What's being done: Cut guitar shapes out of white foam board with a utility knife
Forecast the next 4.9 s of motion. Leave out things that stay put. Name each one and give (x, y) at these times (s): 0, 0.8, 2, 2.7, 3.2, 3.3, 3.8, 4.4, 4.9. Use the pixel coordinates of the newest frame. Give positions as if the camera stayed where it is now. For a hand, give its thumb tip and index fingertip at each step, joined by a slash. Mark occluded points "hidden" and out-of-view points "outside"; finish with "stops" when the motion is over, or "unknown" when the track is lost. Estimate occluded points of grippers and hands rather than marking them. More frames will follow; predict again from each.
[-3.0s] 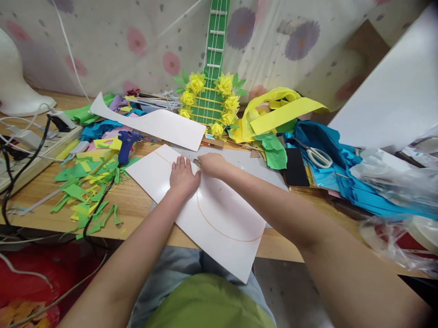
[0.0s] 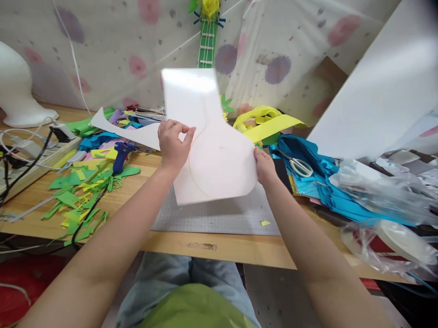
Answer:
white foam board with orange guitar outline: (205, 141) (197, 122) (192, 116) (195, 116) (196, 116) (196, 116) (192, 114) (192, 96) (196, 165)
yellow and black utility knife: hidden (235, 166) (214, 177) (227, 171) (216, 176) (219, 174) (231, 170) (235, 169) (253, 162)
left hand: (194, 130)/(189, 136) (192, 172)/(189, 174) (187, 169)/(187, 174) (188, 170)/(188, 177) (189, 170)/(190, 176) (189, 171)/(190, 176) (187, 169)/(187, 175) (198, 175)/(197, 176) (240, 242)/(231, 240)

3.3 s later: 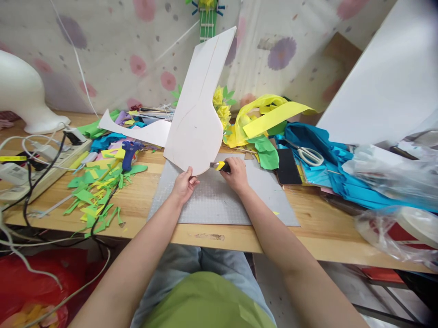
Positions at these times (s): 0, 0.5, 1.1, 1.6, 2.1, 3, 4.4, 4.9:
white foam board with orange guitar outline: (197, 109) (192, 107) (192, 89) (200, 158) (197, 175) (192, 198) (184, 198) (183, 197)
yellow and black utility knife: (223, 167) (236, 162) (239, 161) (258, 153) (247, 154) (232, 156) (219, 157) (224, 157)
left hand: (193, 165)/(194, 170) (191, 163)/(192, 169) (202, 168)/(202, 170) (245, 229)/(236, 228) (182, 179)/(192, 185) (229, 184)/(225, 171) (225, 177)/(214, 164) (225, 178)/(214, 164)
right hand: (223, 168)/(223, 164) (235, 169)/(235, 162) (228, 160)/(232, 155) (246, 156)/(245, 152) unknown

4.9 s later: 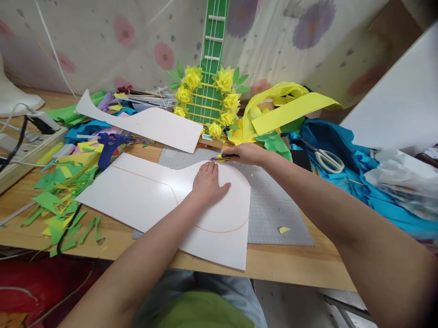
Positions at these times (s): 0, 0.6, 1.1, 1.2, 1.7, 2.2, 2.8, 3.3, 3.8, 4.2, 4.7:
yellow and black utility knife: (228, 157) (236, 159) (225, 158) (226, 158) (230, 159) (233, 160) (250, 162) (239, 160) (246, 161) (249, 165) (254, 173)
left hand: (229, 183)/(215, 165) (229, 183)/(217, 165) (229, 183)/(218, 165) (229, 183)/(218, 165) (229, 183)/(218, 166) (229, 183)/(218, 166) (228, 181)/(217, 164) (224, 175)/(226, 164) unknown
right hand: (229, 159)/(220, 155) (239, 161)/(232, 157) (227, 161)/(223, 158) (228, 161)/(224, 157) (233, 162)/(227, 158) (236, 163)/(229, 158) (251, 167)/(246, 161) (239, 164)/(235, 158) (247, 165)/(241, 160) (250, 170)/(245, 163) (254, 177)/(250, 173)

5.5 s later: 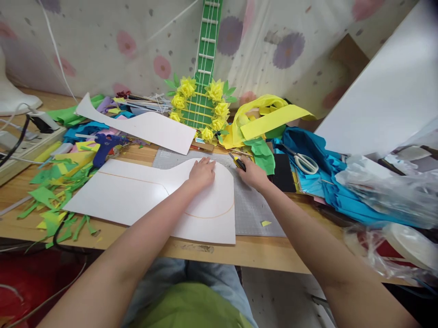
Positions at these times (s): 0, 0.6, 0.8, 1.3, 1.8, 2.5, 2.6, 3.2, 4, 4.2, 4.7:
white foam board with orange guitar outline: (166, 198) (169, 198) (171, 197) (174, 195) (170, 204) (163, 203) (163, 204) (164, 204) (168, 203) (175, 203) (185, 210)
yellow and black utility knife: (240, 164) (240, 175) (242, 175) (246, 172) (241, 170) (233, 167) (233, 168) (237, 173) (242, 181) (248, 181) (248, 183)
left hand: (211, 170)/(214, 162) (202, 175)/(199, 161) (204, 173)/(201, 158) (206, 169)/(200, 154) (220, 182)/(221, 166) (222, 177)/(222, 166) (222, 177)/(222, 166) (223, 177)/(221, 166) (212, 163)/(212, 152) (206, 164)/(208, 153) (190, 165)/(187, 154)
right hand: (238, 168)/(239, 161) (232, 169)/(232, 166) (233, 170)/(234, 165) (235, 167)/(238, 160) unknown

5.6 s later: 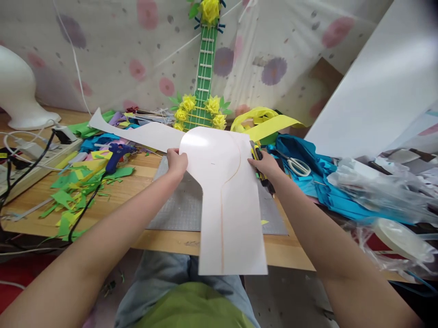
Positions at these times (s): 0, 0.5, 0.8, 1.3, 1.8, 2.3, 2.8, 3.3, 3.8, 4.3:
white foam board with orange guitar outline: (222, 191) (220, 216) stops
yellow and black utility knife: (261, 164) (234, 168) (219, 160) (225, 155) (226, 157) (198, 157) (193, 157) stops
left hand: (182, 155)/(179, 148) (205, 177)/(202, 167) (204, 181)/(194, 167) (204, 179)/(193, 165) (204, 176)/(194, 166) (197, 177)/(192, 167) stops
right hand: (249, 159)/(255, 153) (225, 169)/(225, 161) (215, 165)/(217, 160) (216, 157)/(218, 155) (218, 155)/(218, 154) (193, 162)/(197, 159) (188, 163)/(194, 160) (189, 163)/(193, 160) (191, 163)/(196, 160) (192, 163)/(197, 160)

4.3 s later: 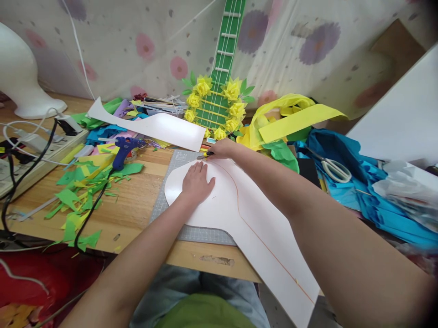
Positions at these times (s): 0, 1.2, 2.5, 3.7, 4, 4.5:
yellow and black utility knife: (209, 153) (207, 153) (218, 151) (210, 153) (213, 153) (215, 154)

